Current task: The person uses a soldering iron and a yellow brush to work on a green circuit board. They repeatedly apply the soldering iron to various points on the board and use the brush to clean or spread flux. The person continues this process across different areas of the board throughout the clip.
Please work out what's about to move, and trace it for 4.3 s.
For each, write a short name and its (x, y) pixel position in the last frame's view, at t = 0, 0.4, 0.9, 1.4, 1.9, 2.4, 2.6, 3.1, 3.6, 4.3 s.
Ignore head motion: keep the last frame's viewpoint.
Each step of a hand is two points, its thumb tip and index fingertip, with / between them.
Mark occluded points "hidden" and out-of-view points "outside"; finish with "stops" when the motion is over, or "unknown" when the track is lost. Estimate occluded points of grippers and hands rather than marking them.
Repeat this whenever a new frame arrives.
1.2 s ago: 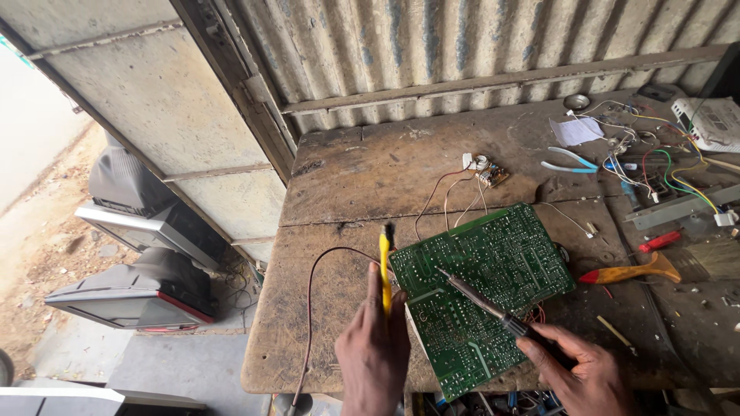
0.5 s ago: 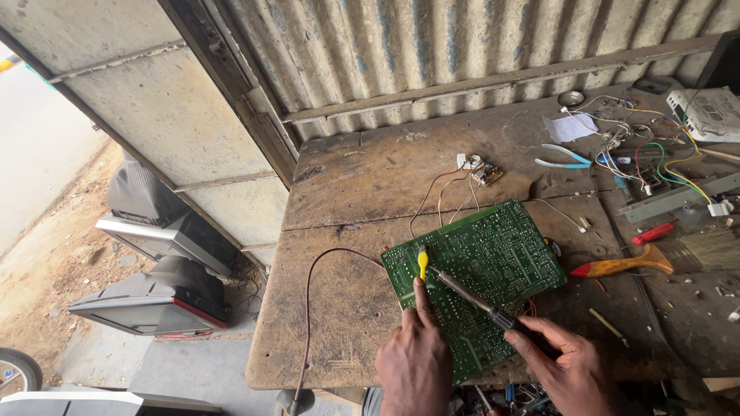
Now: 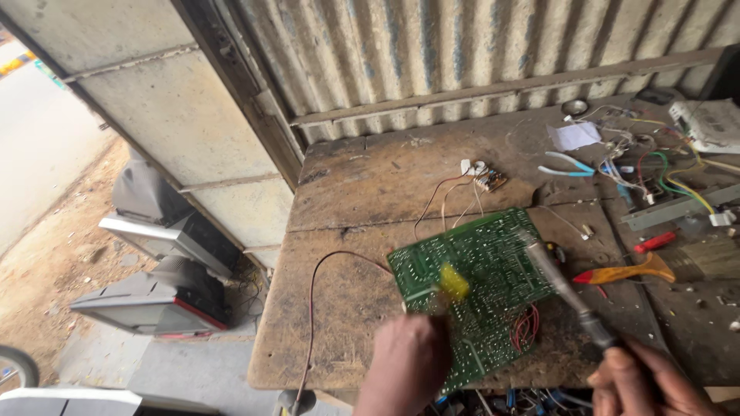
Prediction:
yellow brush: (449, 289) (395, 297) (385, 321) (380, 321) (367, 324) (332, 268) (339, 254) (349, 261) stops
soldering iron: (592, 324) (602, 322) (688, 318) (649, 317) (690, 309) (687, 302) (653, 295) (535, 274) (534, 277) (526, 272)
green circuit board: (476, 291) (472, 293) (465, 295) (457, 298) (453, 305) (445, 308) (445, 308) (440, 300) stops
left hand: (447, 318)/(446, 290) (424, 325)/(403, 299) (410, 339)/(396, 309) (403, 339)/(396, 308) (389, 353)/(384, 335) (348, 282)/(350, 266) (353, 262)/(359, 250) (365, 274)/(368, 264) stops
right hand: (616, 376)/(607, 343) (641, 377)/(623, 350) (685, 356)/(673, 354) (677, 348)/(672, 354) (685, 342)/(684, 341) (680, 323)/(684, 312) (672, 307)/(673, 291) (573, 277)/(567, 261) (570, 277)/(562, 263) (558, 274)/(549, 254)

